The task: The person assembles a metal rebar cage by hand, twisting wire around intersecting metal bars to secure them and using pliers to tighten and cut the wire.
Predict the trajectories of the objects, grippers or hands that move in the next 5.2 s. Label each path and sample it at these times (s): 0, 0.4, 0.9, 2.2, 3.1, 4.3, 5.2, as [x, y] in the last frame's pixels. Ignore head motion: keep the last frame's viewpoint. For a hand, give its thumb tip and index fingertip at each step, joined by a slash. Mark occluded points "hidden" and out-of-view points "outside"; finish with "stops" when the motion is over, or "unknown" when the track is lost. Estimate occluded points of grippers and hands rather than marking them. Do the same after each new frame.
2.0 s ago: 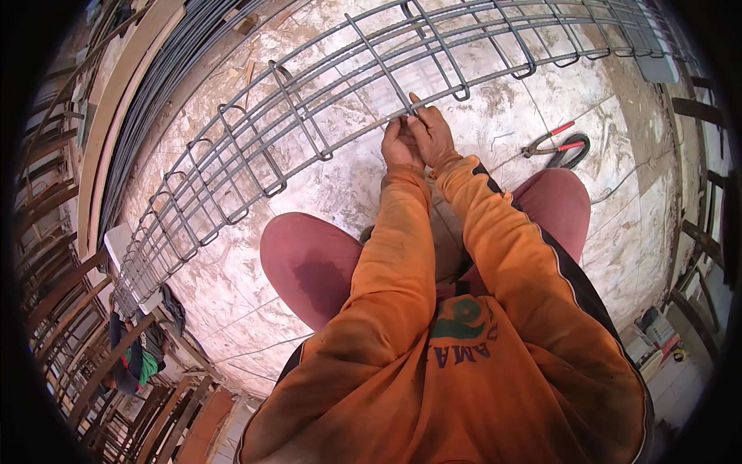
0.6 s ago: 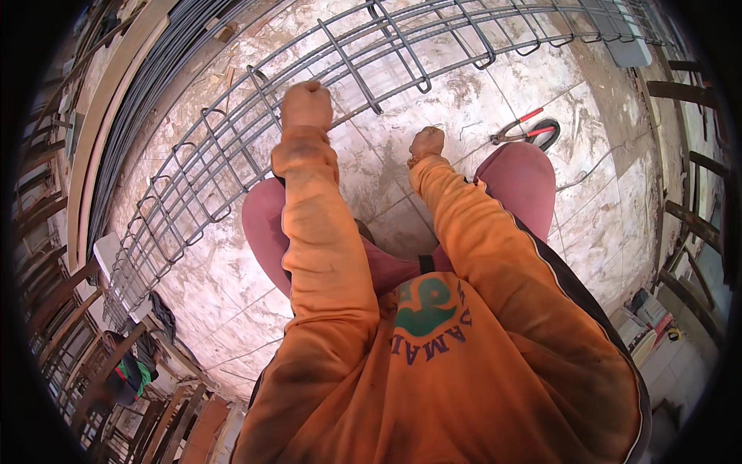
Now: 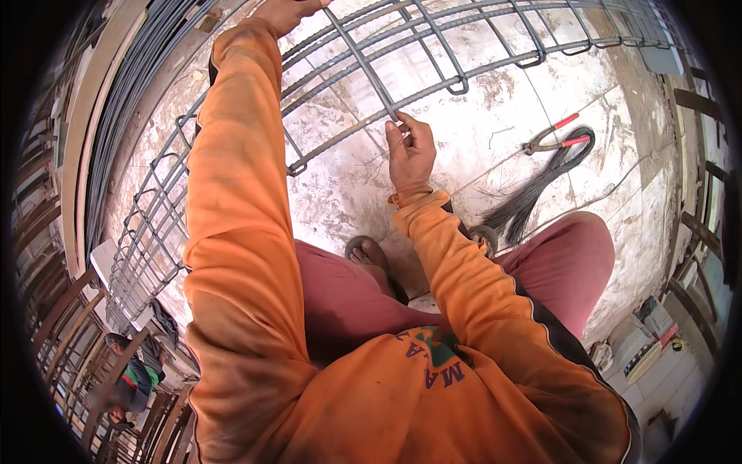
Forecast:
short piece of tie wire: hidden hidden hidden [374, 145] [355, 294] [350, 246] [375, 195]
rectangular steel stirrup: [363, 61] [344, 63] [339, 73] [334, 64] stops
left hand: [325, 3]/outside [310, 7]/[302, 3] [301, 10]/[297, 10] outside [333, 325]/[335, 310] [308, 281]/[320, 276] [334, 214]/[333, 184]
right hand: [390, 125]/[397, 115] [380, 128]/[383, 121] [371, 133]/[374, 125] [388, 146]/[406, 129] [401, 274]/[371, 280] [410, 227]/[382, 230] [436, 200]/[404, 200]

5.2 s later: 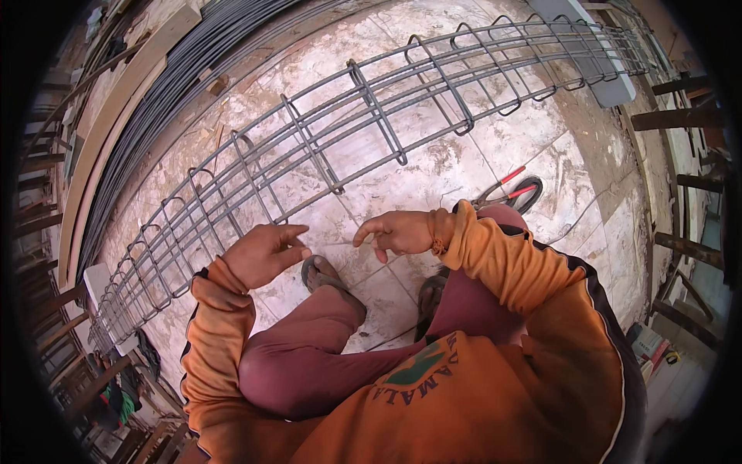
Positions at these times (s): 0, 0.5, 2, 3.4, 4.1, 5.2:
short piece of tie wire: [336, 244] [365, 195] [332, 191] [341, 191] stops
left hand: [304, 252]/[305, 233] [323, 183]/[323, 178] [319, 202]/[318, 196] [330, 178]/[329, 174] [328, 224]/[328, 214] [335, 196]/[335, 190]
right hand: [381, 246]/[359, 248] [375, 214]/[368, 209] [336, 202]/[340, 177] [343, 199]/[348, 178] [343, 199]/[349, 177] [345, 209]/[339, 208]

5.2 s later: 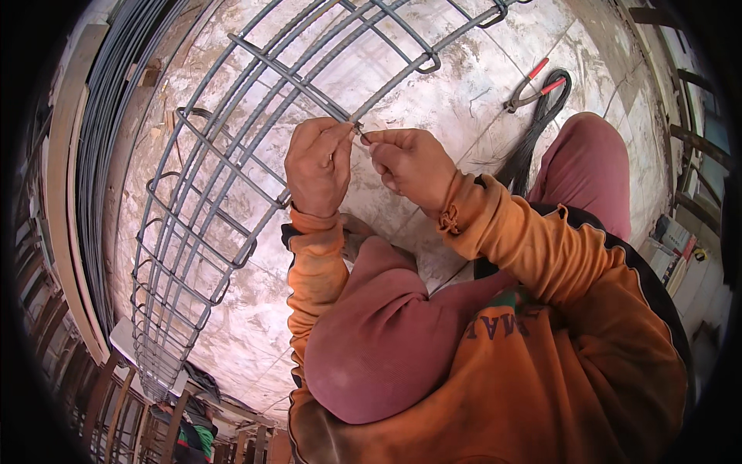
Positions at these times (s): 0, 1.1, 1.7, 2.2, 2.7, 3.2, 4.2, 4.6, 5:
short piece of tie wire: [359, 131] [362, 132] [364, 124] [367, 123] [365, 116] [368, 118] [409, 86] [417, 86] [437, 78]
left hand: [349, 136]/[347, 127] [344, 134]/[341, 126] [353, 144]/[352, 131] [350, 140]/[344, 136] [341, 137]/[341, 131] [350, 113]/[346, 107] [350, 69]/[354, 68] [350, 62]/[338, 53] [368, 69]/[359, 60]
right hand: [371, 149]/[359, 151] [357, 150]/[354, 165] [348, 156]/[368, 153] [363, 132]/[384, 126] [366, 118]/[375, 110] [362, 144]/[369, 149] [364, 117]/[355, 109] [374, 132]/[370, 103] [359, 106]/[388, 98]

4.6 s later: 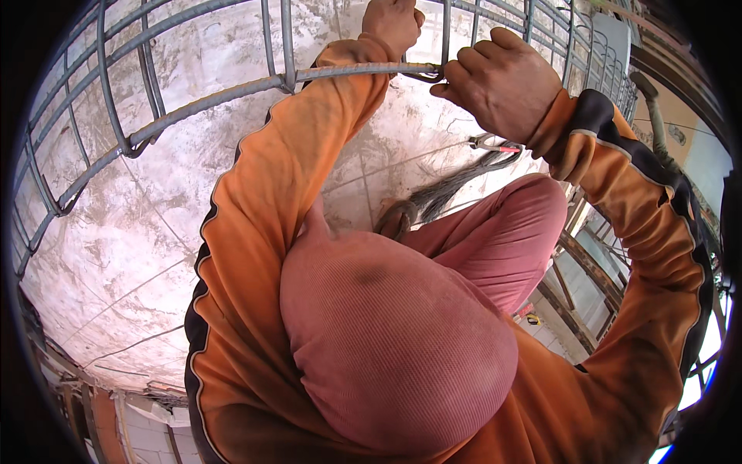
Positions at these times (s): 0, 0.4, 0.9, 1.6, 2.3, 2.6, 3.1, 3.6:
red-handled pliers: [492, 144] [492, 144] [492, 144] [492, 144] [482, 136] [498, 138] [634, 202] [501, 186]
short piece of tie wire: [431, 75] [454, 85] [419, 83] [381, 55] stops
left hand: [415, 13]/outside [417, 31]/[417, 18] [417, 4]/[420, 2] [386, 3]/[394, 6] [334, 171]/[330, 157] [350, 259]/[322, 201] [659, 274]/[669, 194] [478, 132]/[485, 138]
right hand: [444, 97]/[461, 72] [467, 69]/[472, 81] [473, 93]/[456, 82] [501, 102]/[504, 68] [494, 149]/[490, 142] [505, 153]/[506, 145] [618, 221]/[632, 213] [553, 212]/[549, 194]

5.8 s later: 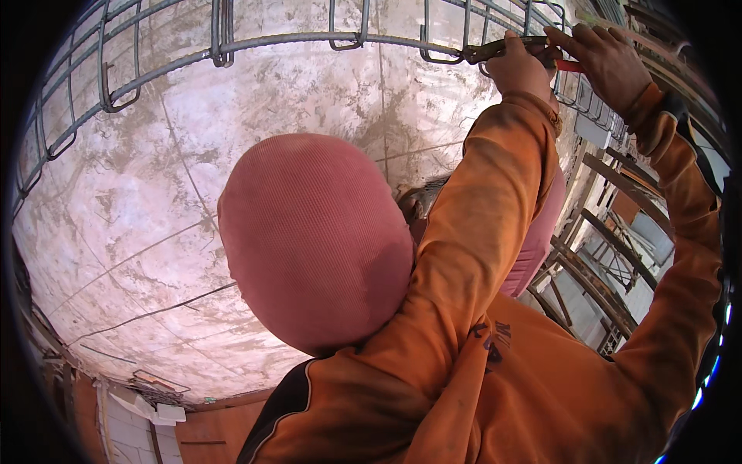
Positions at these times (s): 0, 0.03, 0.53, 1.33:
red-handled pliers: [516, 51] [515, 51] [523, 66] [524, 59]
left hand: [506, 33]/[520, 38] [505, 35]/[519, 40] [510, 37]/[519, 41] [483, 47]/[506, 42]
right hand: [581, 57]/[549, 24] [580, 56]/[548, 24] [590, 92]/[573, 78] [576, 65]/[551, 42]

